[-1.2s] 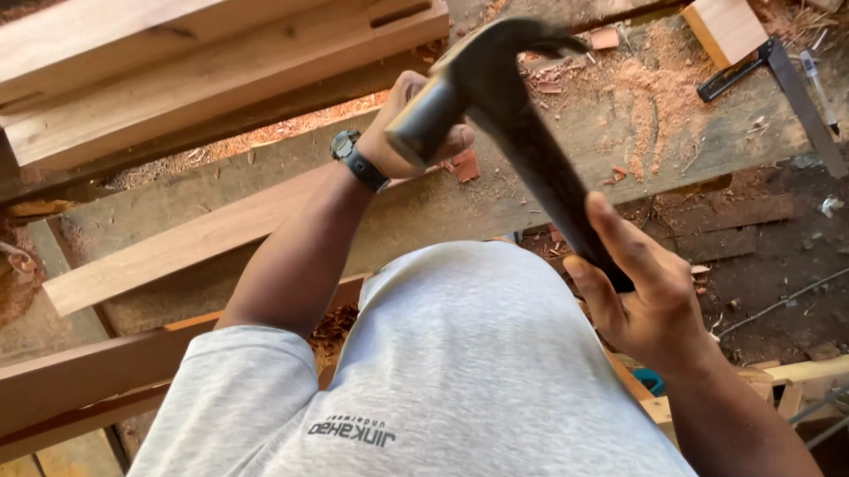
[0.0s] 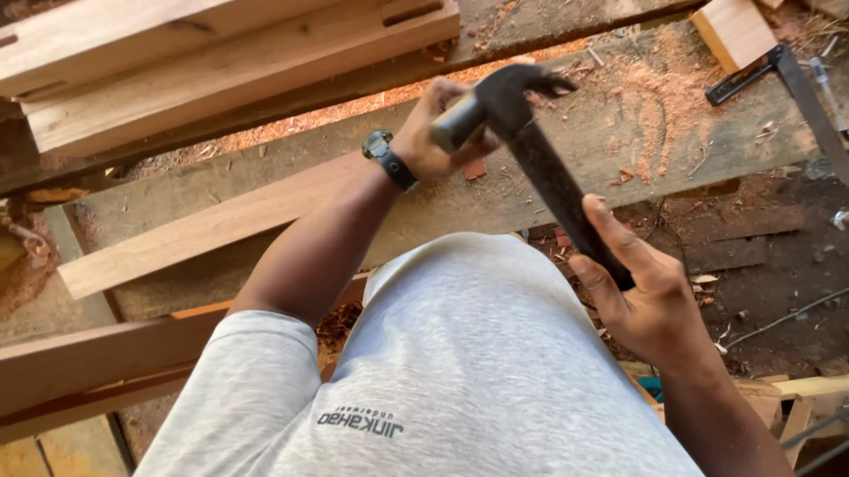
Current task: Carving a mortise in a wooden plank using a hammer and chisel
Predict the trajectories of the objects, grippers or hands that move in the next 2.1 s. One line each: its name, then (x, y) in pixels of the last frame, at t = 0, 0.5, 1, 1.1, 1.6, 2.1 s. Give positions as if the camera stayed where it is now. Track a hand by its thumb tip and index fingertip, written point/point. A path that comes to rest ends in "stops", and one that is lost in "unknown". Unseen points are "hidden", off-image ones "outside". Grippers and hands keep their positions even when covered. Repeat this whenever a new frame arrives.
black claw hammer: (536, 156) (568, 160) (509, 182) (513, 172) (547, 164) (546, 168)
wooden-handled chisel: (454, 105) (444, 117) (432, 109) (429, 107) (415, 98) hidden
left hand: (498, 143)/(488, 130) (470, 138)/(463, 96) (463, 155)/(456, 119) (463, 157)/(453, 117) (459, 97)/(443, 84) (478, 147)/(449, 142)
right hand: (579, 269)/(593, 205) (601, 286)/(628, 224) (564, 274)/(570, 214) (569, 275)/(578, 218) (585, 277)/(604, 217) (589, 282)/(621, 226)

